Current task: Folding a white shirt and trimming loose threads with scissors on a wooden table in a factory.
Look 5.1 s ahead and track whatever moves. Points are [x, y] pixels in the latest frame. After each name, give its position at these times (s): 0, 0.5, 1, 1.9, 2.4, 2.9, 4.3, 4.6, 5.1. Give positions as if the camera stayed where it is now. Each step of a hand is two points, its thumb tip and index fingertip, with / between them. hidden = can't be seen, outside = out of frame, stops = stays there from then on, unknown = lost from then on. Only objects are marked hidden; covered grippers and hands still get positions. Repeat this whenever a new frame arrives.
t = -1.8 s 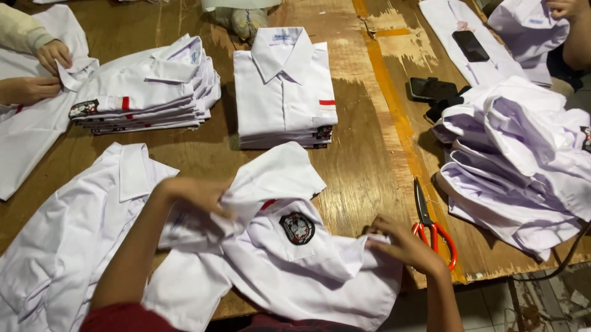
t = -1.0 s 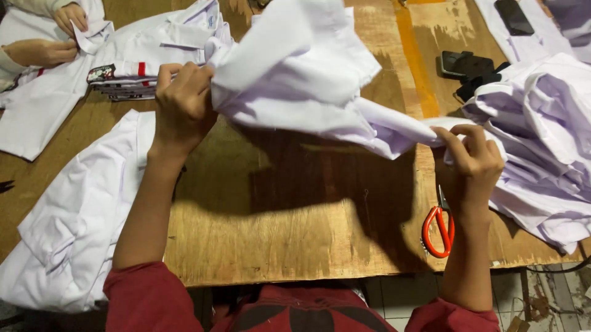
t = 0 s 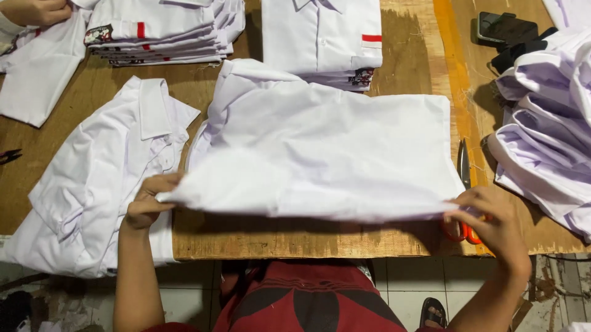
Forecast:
white short-sleeved shirt: [319, 148] [318, 170] [317, 175] [329, 180] [323, 176] [316, 183] [312, 184] [318, 186] [312, 178]
left hand: [172, 208]/[184, 190] [212, 188]/[217, 197] [242, 249]/[262, 200] [318, 196]/[327, 175] [302, 191]/[306, 157] [299, 191]/[302, 157] [298, 150]/[296, 121] [292, 141]/[304, 126] [215, 96]/[212, 115]
right hand: [446, 219]/[449, 209] [408, 210]/[398, 202] [358, 213]/[363, 203] [391, 227]/[383, 219] [420, 222]/[426, 198] [471, 207]/[480, 192] [373, 104]/[374, 113] [423, 90]/[440, 78] [417, 100]/[431, 95]

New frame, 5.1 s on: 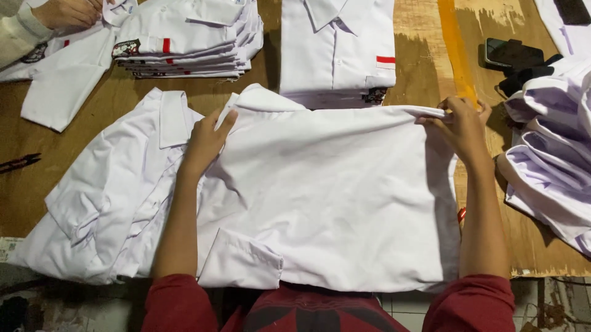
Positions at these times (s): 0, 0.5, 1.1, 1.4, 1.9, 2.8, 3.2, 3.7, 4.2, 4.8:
white short-sleeved shirt: [323, 194] [326, 198] [324, 212] [327, 207] [323, 202] [324, 207] [326, 193] [319, 203] stops
left hand: [235, 111]/[229, 129] [232, 137]/[231, 151] [226, 149]/[223, 154] [219, 146]/[216, 164] [224, 153]/[219, 159] [216, 123]/[214, 122] [234, 94]/[232, 107] [208, 115]/[215, 116] [223, 134]/[215, 138] [214, 130]/[212, 144]
right hand: [427, 121]/[441, 117] [343, 137]/[338, 130] [296, 172]/[293, 162] [293, 108]/[309, 125] [302, 112]/[302, 90] [259, 155]/[253, 145] [243, 222]/[229, 192] [230, 158]/[226, 148] [256, 127]/[261, 128] [342, 119]/[355, 116]

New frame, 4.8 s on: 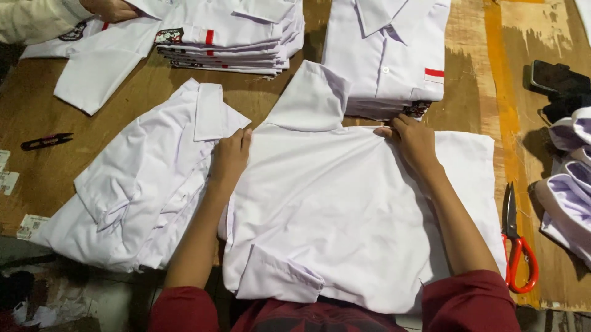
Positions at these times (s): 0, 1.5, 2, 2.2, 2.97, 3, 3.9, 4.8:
white short-sleeved shirt: [351, 212] [362, 214] [365, 217] [366, 217] [359, 220] stops
left hand: [249, 131]/[244, 144] [292, 161]/[292, 142] [287, 163]/[289, 142] [287, 175]/[291, 150] [293, 181]/[294, 157] [299, 180]/[298, 157] [313, 184]/[313, 156] [281, 126]/[271, 121]
right hand: [379, 132]/[393, 130] [495, 200]/[500, 206] [507, 203]/[511, 206] [522, 219]/[514, 222] [504, 231]/[512, 233] [500, 224]/[505, 225] [454, 152]/[459, 136] [452, 154]/[454, 143]

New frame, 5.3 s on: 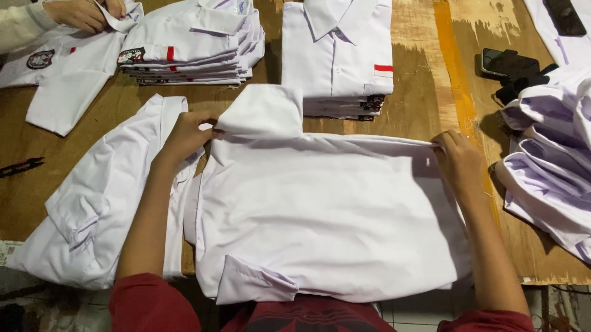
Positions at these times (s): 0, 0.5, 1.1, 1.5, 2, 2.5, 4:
white short-sleeved shirt: [328, 212] [330, 228] [335, 227] [320, 228] [319, 222] [332, 207] [336, 204]
left hand: [220, 137]/[227, 124] [209, 182]/[210, 192] [241, 156]/[239, 159] [272, 151]/[254, 156] [270, 150]/[247, 166] [267, 132]/[250, 129] [325, 158]/[319, 156]
right hand: [434, 145]/[436, 144] [434, 194]/[430, 187] [455, 175]/[452, 166] [399, 162]/[407, 166] [400, 156]/[414, 160] [431, 138]/[443, 137] [442, 173]/[453, 176]

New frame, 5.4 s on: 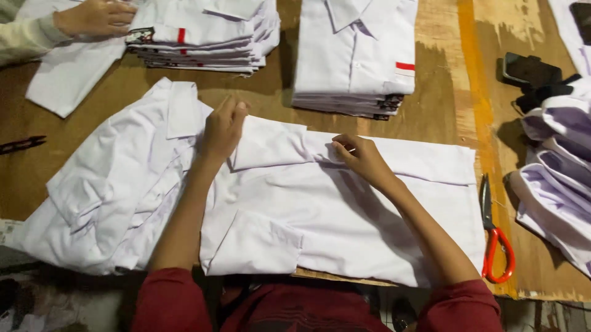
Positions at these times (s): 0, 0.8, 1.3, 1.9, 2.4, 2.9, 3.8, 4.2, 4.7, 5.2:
left hand: [245, 102]/[244, 112] [245, 131]/[246, 130] [243, 146]/[243, 143] [245, 153]/[243, 152] [245, 154]/[243, 152] [245, 154]/[242, 152] [234, 122]/[223, 126] [308, 138]/[295, 126] [306, 137]/[304, 129] [310, 134]/[302, 134]
right hand: [335, 147]/[332, 141] [300, 154]/[307, 150] [301, 149]/[305, 149] [308, 136]/[309, 140] [315, 128]/[314, 127] [319, 128]/[318, 129] [327, 123]/[326, 122] [362, 135]/[364, 133] [483, 236]/[497, 238] [472, 242]/[490, 244]

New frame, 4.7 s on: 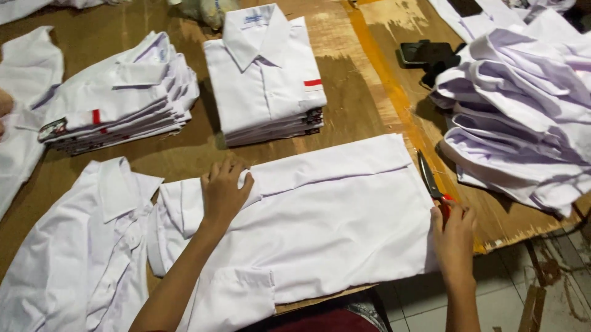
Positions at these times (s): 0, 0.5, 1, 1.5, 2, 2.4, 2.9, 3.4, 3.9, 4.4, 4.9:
white short-sleeved shirt: [300, 226] [306, 224] [298, 224] [296, 232] [292, 229] [292, 230] [291, 229] [291, 235] [281, 232] stops
red-handled scissors: [439, 196] [439, 198] [403, 170] [287, 164] [297, 174] [295, 181] [297, 186] [289, 169] [290, 169] [291, 181] [289, 188]
left hand: [247, 175]/[243, 168] [250, 171]/[243, 173] [241, 164]/[234, 167] [232, 175]/[234, 170] [240, 176]/[236, 169] [230, 175]/[226, 164] [232, 177]/[228, 165] [222, 170]/[214, 167] [224, 184]/[217, 180] [237, 193]/[232, 185] [240, 193]/[246, 185]
right hand: [435, 210]/[448, 207] [430, 218]/[446, 214] [390, 194]/[407, 174] [293, 197]/[293, 165] [302, 200]/[309, 176] [304, 208]/[307, 179] [309, 210]/[312, 186] [298, 184]/[313, 172] [302, 183]/[304, 163] [301, 193]/[309, 179] [303, 199]/[306, 181]

